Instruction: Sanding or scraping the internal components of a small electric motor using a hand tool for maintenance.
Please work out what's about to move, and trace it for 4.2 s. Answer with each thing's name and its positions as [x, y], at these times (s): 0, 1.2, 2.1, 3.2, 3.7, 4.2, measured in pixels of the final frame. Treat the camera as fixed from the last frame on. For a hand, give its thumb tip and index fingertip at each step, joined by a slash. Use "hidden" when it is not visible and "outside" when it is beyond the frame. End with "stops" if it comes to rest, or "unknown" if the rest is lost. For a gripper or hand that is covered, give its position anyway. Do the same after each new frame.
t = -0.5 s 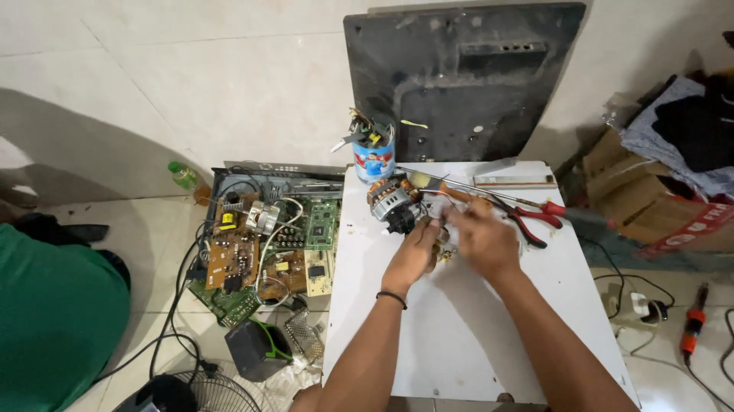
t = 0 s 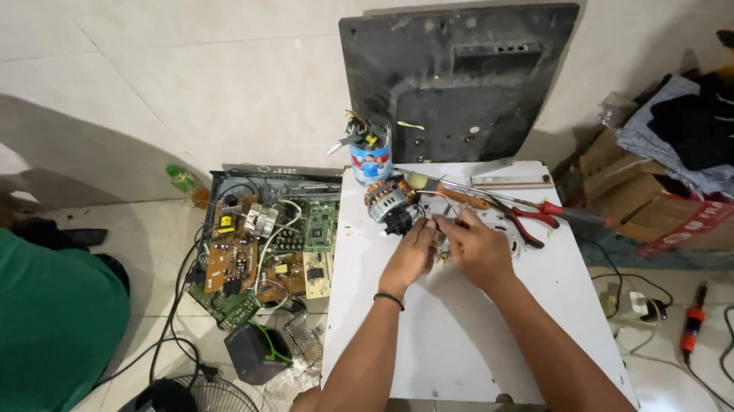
small dark piece of sandpaper: [450, 224] [449, 225] [449, 219] [449, 207] stops
right hand: [449, 231]/[432, 222] [449, 235]/[434, 222] [459, 229]/[440, 216] [454, 212]/[446, 206] [458, 212]/[447, 203] [461, 213]/[442, 199]

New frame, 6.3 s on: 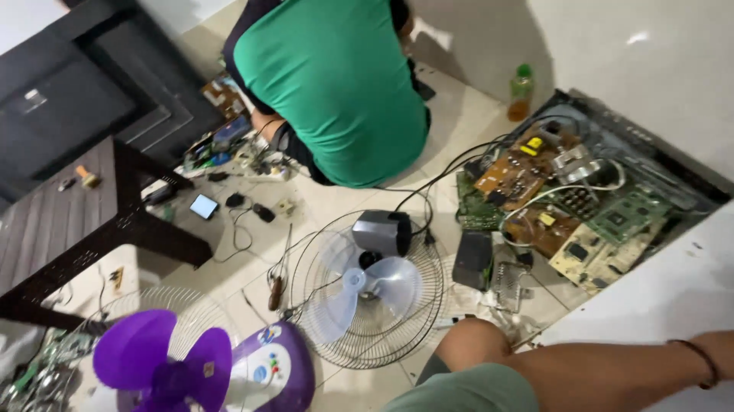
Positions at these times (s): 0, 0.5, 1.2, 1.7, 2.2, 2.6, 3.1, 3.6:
silver motor rotor with shaft: hidden hidden [575, 276] [558, 258] [545, 257] [539, 256] [541, 254] [537, 249]
small dark piece of sandpaper: hidden hidden [619, 254] [583, 229] [566, 239] [563, 232] [569, 226] [603, 232]

